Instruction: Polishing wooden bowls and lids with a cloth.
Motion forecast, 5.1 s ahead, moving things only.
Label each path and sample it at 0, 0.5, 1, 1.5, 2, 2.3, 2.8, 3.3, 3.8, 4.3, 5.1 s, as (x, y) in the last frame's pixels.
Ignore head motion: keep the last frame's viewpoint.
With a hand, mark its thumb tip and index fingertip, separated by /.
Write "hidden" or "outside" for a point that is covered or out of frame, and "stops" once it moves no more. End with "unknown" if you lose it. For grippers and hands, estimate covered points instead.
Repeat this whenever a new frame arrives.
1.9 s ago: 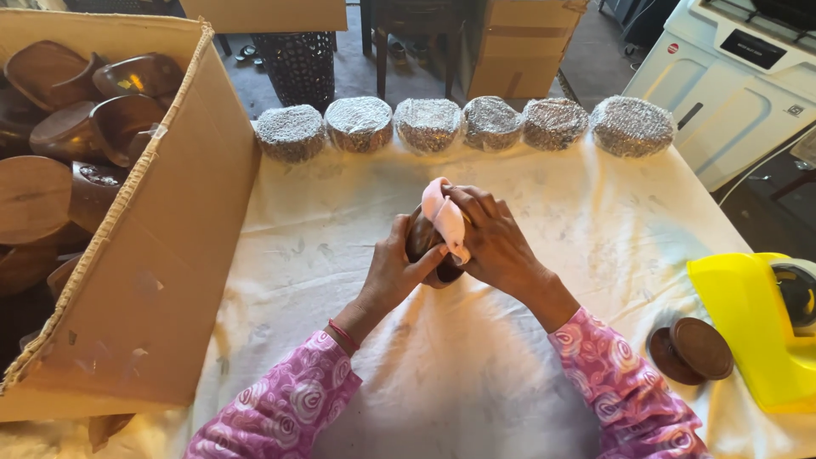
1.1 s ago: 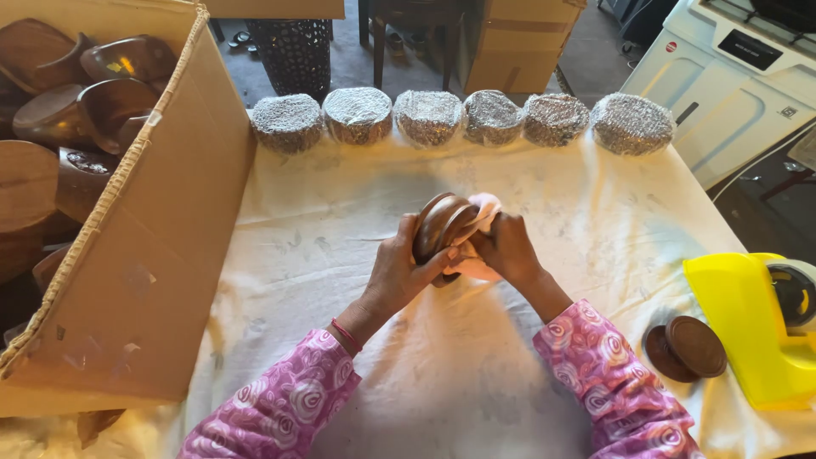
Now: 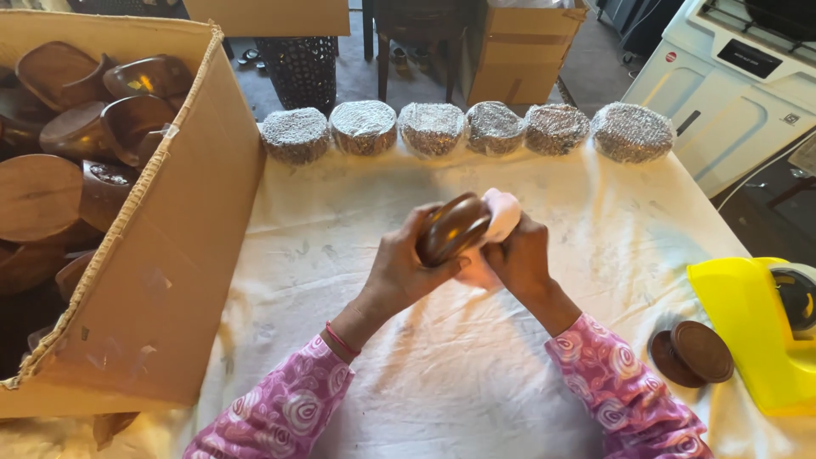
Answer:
round wooden bowl: (453, 229) (462, 226) (452, 234) (433, 218) (435, 227) (439, 229) (434, 226) (434, 226) (438, 227) (436, 227) (448, 232)
pink polishing cloth: (493, 229) (483, 259) (488, 234) (454, 263) (456, 246) (448, 264) (450, 253) (438, 267) (438, 268) (452, 251) (434, 285)
left hand: (464, 259)/(442, 204) (472, 260)/(451, 202) (473, 261)/(451, 214) (445, 235)/(420, 199) (441, 230)/(424, 209) (447, 235)/(427, 210) (440, 230)/(421, 212) (436, 227)/(419, 211) (444, 232)/(424, 216) (444, 234)/(424, 219) (459, 248)/(436, 217)
right hand: (483, 234)/(483, 223) (481, 231)/(477, 231) (471, 238)/(484, 220) (449, 248)/(451, 243) (440, 255)/(458, 230) (442, 266)/(447, 244) (437, 262)/(435, 253) (447, 278)/(440, 253) (432, 277)/(431, 246) (438, 264)/(446, 241) (446, 278)/(443, 263)

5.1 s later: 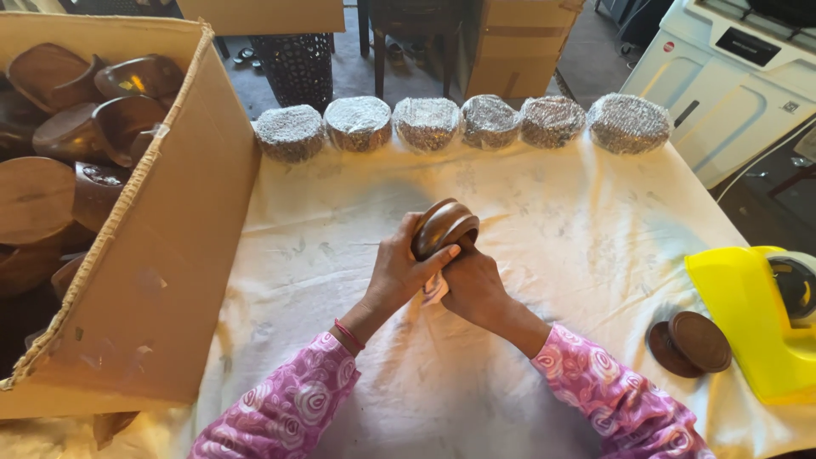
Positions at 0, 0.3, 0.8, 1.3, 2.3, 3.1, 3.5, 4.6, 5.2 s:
round wooden bowl: (445, 232) (436, 232) (437, 239) (442, 234) (428, 221) (437, 217) (409, 213) (440, 275) (448, 244)
pink polishing cloth: (435, 286) (460, 264) (460, 231) (481, 249) (474, 257) (433, 275) (467, 257) (489, 237) (499, 237)
left hand: (456, 248)/(433, 217) (447, 240)/(426, 217) (452, 255)/(436, 225) (452, 249)/(432, 218) (436, 225)/(414, 192) (451, 234)/(427, 190) (391, 205)/(384, 187) (420, 226)/(437, 232) (422, 249)/(412, 209)
right hand: (446, 278)/(443, 263) (451, 266)/(451, 268) (454, 244)/(456, 210) (468, 234)/(472, 226) (463, 238)/(467, 232) (434, 261)/(432, 240) (459, 267)/(465, 245) (469, 234)/(471, 230) (482, 229)/(485, 223)

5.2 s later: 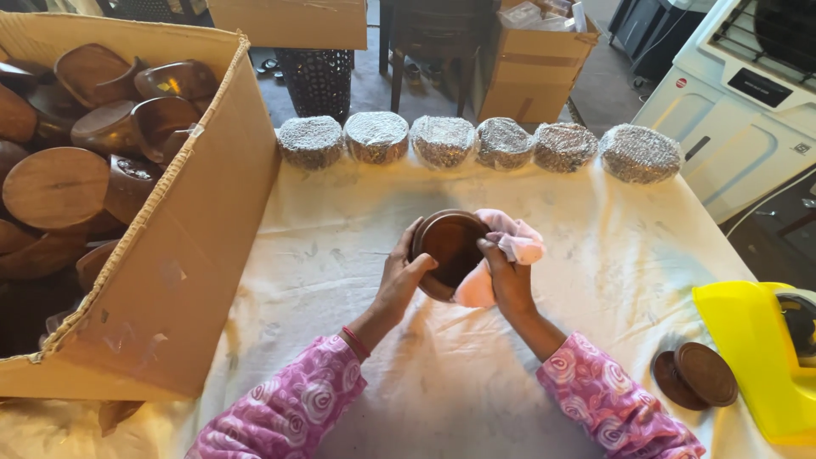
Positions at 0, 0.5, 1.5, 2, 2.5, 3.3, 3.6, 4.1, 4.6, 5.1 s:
round wooden bowl: (453, 255) (452, 251) (457, 247) (449, 287) (456, 249) (453, 247) (447, 268) (442, 289) (418, 241) (435, 256)
pink polishing cloth: (504, 251) (502, 251) (503, 249) (495, 252) (504, 249) (503, 247) (497, 251) (486, 251) (462, 270) (498, 251)
left hand: (428, 258)/(420, 218) (419, 232)/(422, 225) (428, 239)/(416, 223) (431, 267)/(445, 232) (439, 244)/(419, 218) (418, 229)/(434, 225) (427, 247)/(436, 236) (428, 259)/(445, 233) (383, 232)/(407, 222) (401, 234)/(426, 230)
right hand: (487, 242)/(491, 237) (475, 247)/(481, 238) (484, 241)/(492, 235) (479, 259)/(482, 248) (489, 240)/(499, 232) (485, 239)/(495, 232) (482, 248)/(491, 240) (462, 263)/(464, 252) (446, 270)/(443, 244) (483, 229)/(471, 224)

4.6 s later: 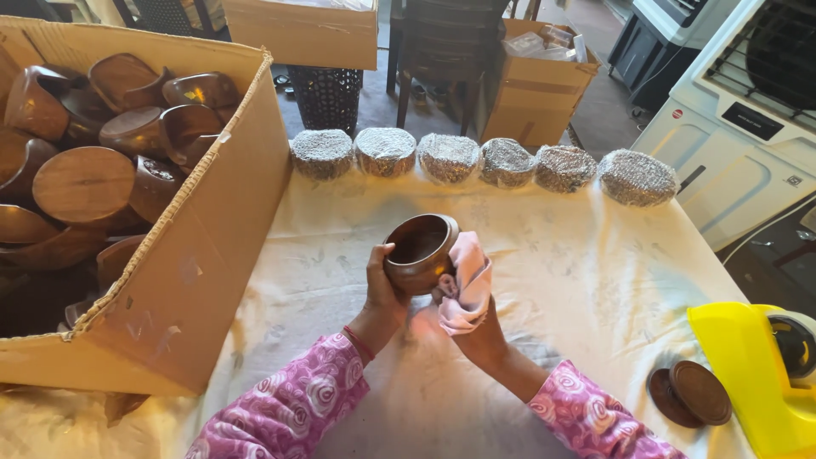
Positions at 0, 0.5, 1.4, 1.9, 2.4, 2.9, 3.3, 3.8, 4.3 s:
round wooden bowl: (422, 254) (437, 270) (446, 258) (460, 288) (443, 255) (434, 265) (447, 270) stops
pink polishing cloth: (465, 283) (500, 266) (476, 293) (513, 267) (458, 317) (482, 372) (487, 389) (563, 330) (571, 321)
left hand: (388, 244)/(411, 235) (405, 247)/(429, 244) (433, 244)/(445, 246) (448, 259)/(464, 266) (444, 253)/(451, 254) (448, 274)/(430, 273) (461, 305)/(456, 297) (417, 271)/(406, 247) (420, 279)/(409, 253)
right hand: (449, 283)/(448, 258) (485, 245)/(473, 240) (451, 298)/(481, 256) (486, 271)/(493, 250) (464, 286)/(444, 287) (481, 392)/(471, 346) (488, 406)/(477, 373) (552, 346)/(569, 309) (621, 374)/(644, 344)

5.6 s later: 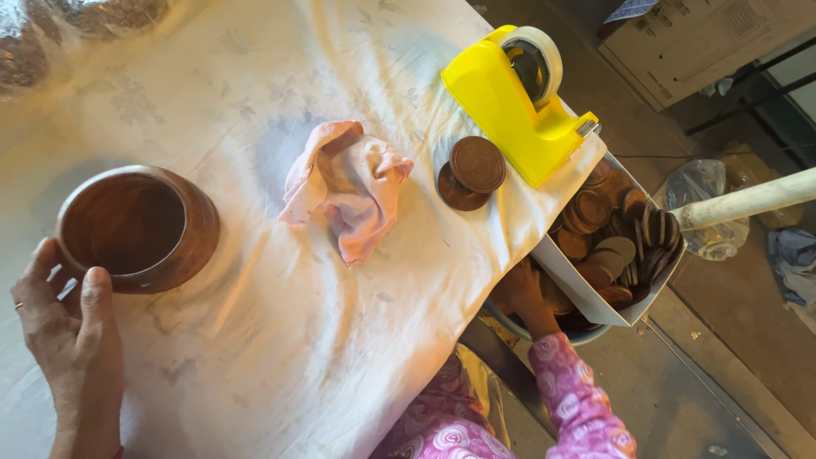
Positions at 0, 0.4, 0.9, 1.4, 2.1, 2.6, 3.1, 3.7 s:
round wooden bowl: (138, 229) (138, 229) (138, 229) (138, 229) (138, 229) (133, 224) (114, 239) (120, 221)
carved wooden lid: hidden hidden hidden hidden (413, 231) (415, 240) (134, 203) (225, 186)
plain dark wooden lid: hidden hidden hidden (583, 277) (412, 275) stops
left hand: (101, 274)/(44, 245) (102, 273)/(43, 244) (107, 269)/(53, 243) (101, 263)/(53, 233) (120, 245)/(66, 217) (144, 237)/(70, 211) (201, 255)/(62, 204) (202, 258)/(71, 204)
right hand: (494, 279)/(501, 261) (490, 278)/(503, 250) (527, 279)/(536, 262) (601, 264)/(600, 253) (442, 246)/(447, 201) (412, 279)/(405, 196) (180, 247)/(96, 149) (257, 239)/(196, 136)

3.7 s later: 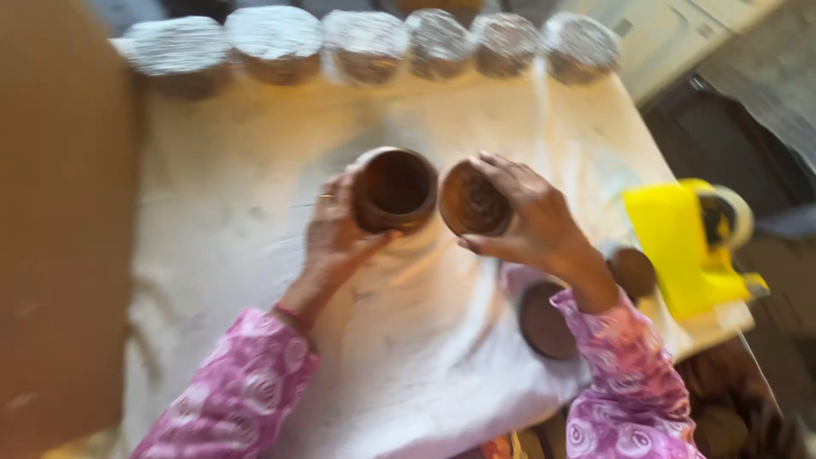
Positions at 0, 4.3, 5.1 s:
round wooden bowl: (394, 191) hidden (419, 189)
right hand: (470, 244)/(479, 164) (681, 432)/(718, 402) (743, 358)/(773, 360)

